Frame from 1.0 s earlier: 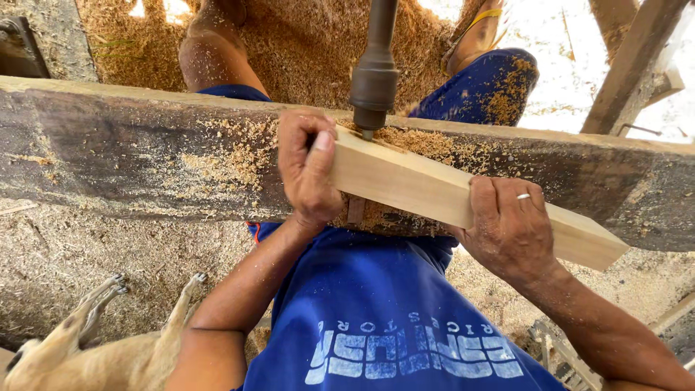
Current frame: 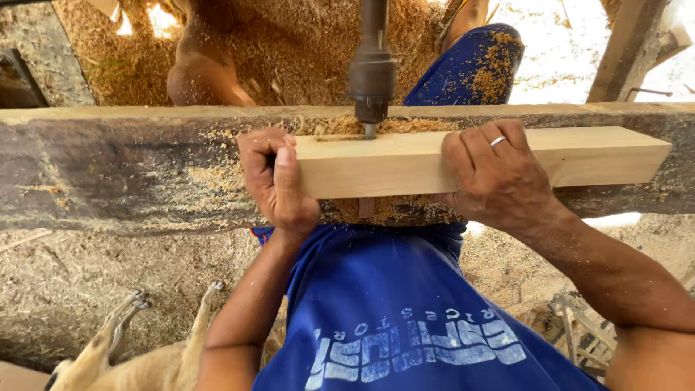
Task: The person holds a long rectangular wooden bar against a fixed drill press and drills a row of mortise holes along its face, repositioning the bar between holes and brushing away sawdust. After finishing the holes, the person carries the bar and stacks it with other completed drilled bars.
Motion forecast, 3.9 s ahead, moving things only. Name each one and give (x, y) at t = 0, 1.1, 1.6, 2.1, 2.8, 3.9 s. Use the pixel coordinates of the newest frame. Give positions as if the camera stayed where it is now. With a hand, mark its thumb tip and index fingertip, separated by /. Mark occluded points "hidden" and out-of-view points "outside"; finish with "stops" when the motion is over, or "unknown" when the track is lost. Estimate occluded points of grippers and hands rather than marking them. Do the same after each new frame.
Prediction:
pale wooden bar with mortise slots: (467, 161) (523, 152) (467, 156) (520, 152) (463, 177) (479, 225)
left hand: (280, 149)/(285, 149) (356, 143)/(354, 143) (288, 143)/(292, 145) (344, 139)/(339, 139) (300, 174)/(291, 160) (365, 248)/(336, 211)
right hand: (437, 192)/(456, 144) (504, 174)/(529, 129) (448, 183)/(474, 137) (477, 174)/(522, 136) (431, 197)/(479, 160) (453, 234)/(478, 193)

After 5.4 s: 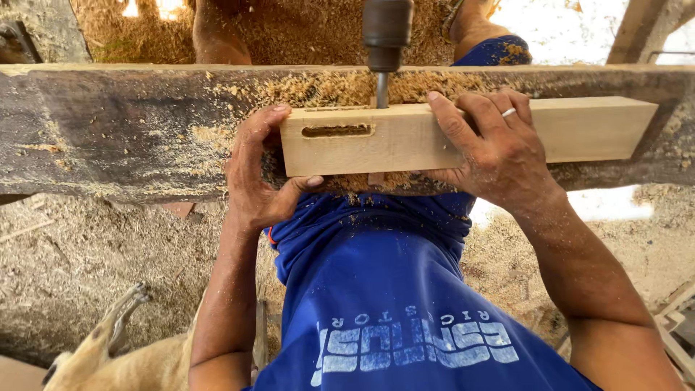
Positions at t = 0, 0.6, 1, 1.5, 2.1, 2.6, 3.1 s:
pale wooden bar with mortise slots: (462, 135) (475, 276) (471, 366) outside outside outside outside
left hand: (322, 175)/(283, 111) (391, 297)/(380, 230) (415, 331)/(435, 288) (439, 363)/(453, 335) outside outside outside
right hand: (424, 177)/(432, 99) (436, 271)/(487, 240) (424, 344)/(488, 339) (389, 378)/outside outside outside outside

